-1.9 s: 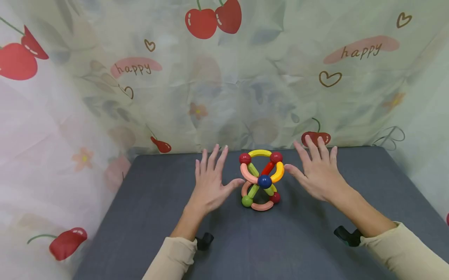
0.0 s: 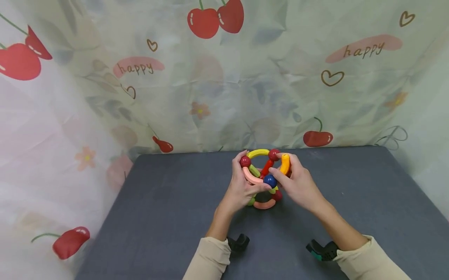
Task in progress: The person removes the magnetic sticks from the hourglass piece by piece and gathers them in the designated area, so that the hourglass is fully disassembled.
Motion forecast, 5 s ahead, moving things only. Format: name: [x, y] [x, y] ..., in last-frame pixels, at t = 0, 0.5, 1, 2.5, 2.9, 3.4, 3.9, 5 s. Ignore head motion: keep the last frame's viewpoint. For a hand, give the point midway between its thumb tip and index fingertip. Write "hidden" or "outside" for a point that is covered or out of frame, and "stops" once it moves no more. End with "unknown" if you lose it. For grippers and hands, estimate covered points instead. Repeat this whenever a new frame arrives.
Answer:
orange curved magnetic stick: [285, 164] [329, 173] hidden [361, 200] stops
yellow curved magnetic stick: [258, 152] [258, 152] [259, 152] [256, 154] [256, 155] [257, 154] [257, 151] [355, 187]
red magnetic ball: [274, 155] [274, 155] [275, 155] [279, 157] stops
right hand: [272, 162] [323, 174] unknown

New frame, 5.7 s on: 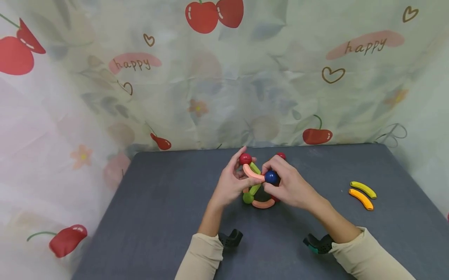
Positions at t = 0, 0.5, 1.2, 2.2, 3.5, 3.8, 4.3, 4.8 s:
pink curved magnetic stick: [252, 174] [251, 175] [252, 174] [255, 171] [342, 197] stops
blue magnetic ball: [272, 177] [279, 168] [293, 156] stops
red magnetic ball: [246, 159] [244, 159] [244, 160] [243, 159] [244, 159] [247, 159] [251, 161] [236, 157]
left hand: [251, 160] [249, 159] [247, 158] [244, 155] [245, 157] [248, 157] [251, 158] [235, 156]
right hand: [263, 178] [266, 165] [288, 153] [260, 176] [336, 195] [285, 187] [257, 174] [258, 176]

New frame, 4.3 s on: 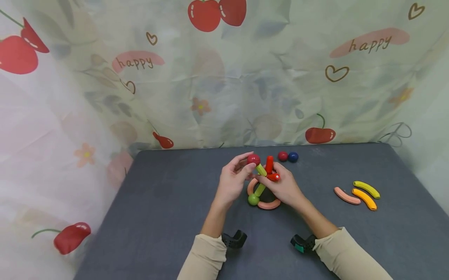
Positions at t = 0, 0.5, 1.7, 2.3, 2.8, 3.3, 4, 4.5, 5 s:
red magnetic ball: [253, 160] [238, 156] [235, 160] [259, 161] stops
short green magnetic stick: [261, 170] [261, 170] [261, 170] [261, 170] [261, 170] [234, 170] [196, 184] [191, 187] [191, 187]
short red magnetic stick: [269, 164] [270, 165] [270, 164] [270, 164] [269, 164] [270, 165] [269, 165] [271, 165] [250, 160]
left hand: [253, 157] [237, 155] [237, 160] [255, 155] [262, 165] [234, 166] [204, 175] [270, 156] [250, 155]
right hand: [259, 173] [260, 175] [262, 182] [263, 181] [263, 184] [264, 184] [263, 182] [263, 183] [262, 179]

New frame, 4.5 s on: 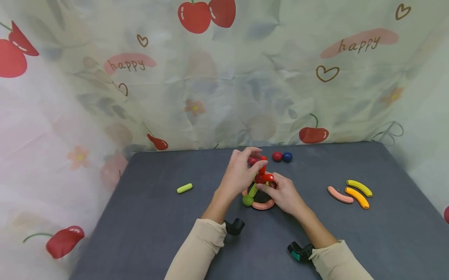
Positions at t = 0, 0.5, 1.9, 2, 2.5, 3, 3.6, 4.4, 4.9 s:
short red magnetic stick: [263, 165] [242, 161] [198, 187] stops
short red magnetic stick: [269, 178] [269, 178] [271, 176] [265, 169] [207, 191] [194, 193] stops
red magnetic ball: [260, 179] [260, 178] [263, 179] [263, 179] [261, 179] [261, 179] [258, 177] [264, 172] [294, 152]
left hand: [262, 156] [243, 156] [272, 173] [267, 168] [210, 186] [207, 186] [256, 187] stops
right hand: [257, 183] [256, 179] [258, 181] [257, 181] [256, 178] [255, 179] [253, 178] [257, 173] [289, 149]

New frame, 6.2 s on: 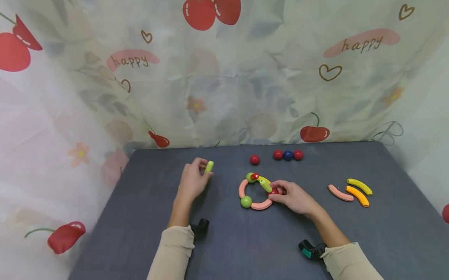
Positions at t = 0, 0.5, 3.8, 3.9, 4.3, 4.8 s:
short green magnetic stick: [209, 166] hidden [189, 175] stops
short green magnetic stick: [266, 186] [267, 186] hidden [172, 191] stops
short red magnetic stick: [255, 177] [255, 177] [168, 179] stops
red magnetic ball: [274, 192] [275, 193] [273, 195] [272, 195] [275, 197] [286, 182]
yellow curved magnetic stick: [265, 180] [264, 180] [260, 186] [260, 186] [261, 190] [261, 191]
green magnetic ball: [250, 177] [251, 178] [246, 186] [245, 186] [245, 190] [245, 191]
pink curved magnetic stick: [242, 188] [243, 188] [242, 200] [241, 200] [244, 209] [243, 209]
green magnetic ball: [246, 202] [247, 202] [251, 213] [251, 213] [255, 218] [254, 219]
pink curved magnetic stick: [262, 206] [263, 206] [266, 212] [266, 212] [270, 217] [270, 217]
left hand: [210, 168] [219, 167] unknown
right hand: [267, 190] [267, 190] [267, 192] [268, 193] [270, 197] [278, 182]

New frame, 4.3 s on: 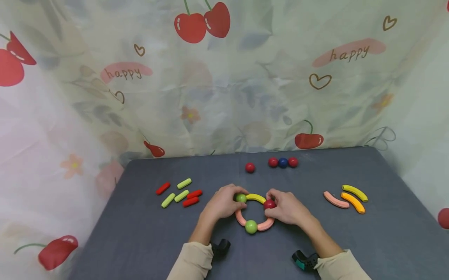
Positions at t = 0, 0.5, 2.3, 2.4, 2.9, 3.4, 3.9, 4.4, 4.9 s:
red magnetic ball: [270, 205] [281, 189] [290, 172] stops
yellow curved magnetic stick: [257, 198] [255, 200] hidden hidden [321, 209] stops
green magnetic ball: [241, 198] [240, 199] [248, 198] [252, 198] [260, 199] [264, 171] stops
pink curved magnetic stick: [240, 217] [239, 218] [241, 215] [243, 215] [250, 208] [249, 202] [256, 198] [283, 192] [310, 212]
green magnetic ball: [251, 226] [250, 227] [246, 228] [247, 228] [246, 226] [242, 221] [247, 214] [246, 212] [247, 205]
pink curved magnetic stick: [266, 226] [266, 225] [264, 234] [264, 237] [260, 241] [254, 237] [255, 229] [255, 225] [259, 219]
left hand: [247, 197] [246, 199] [249, 195] [250, 196] [249, 209] [249, 201] stops
right hand: [266, 205] [273, 189] unknown

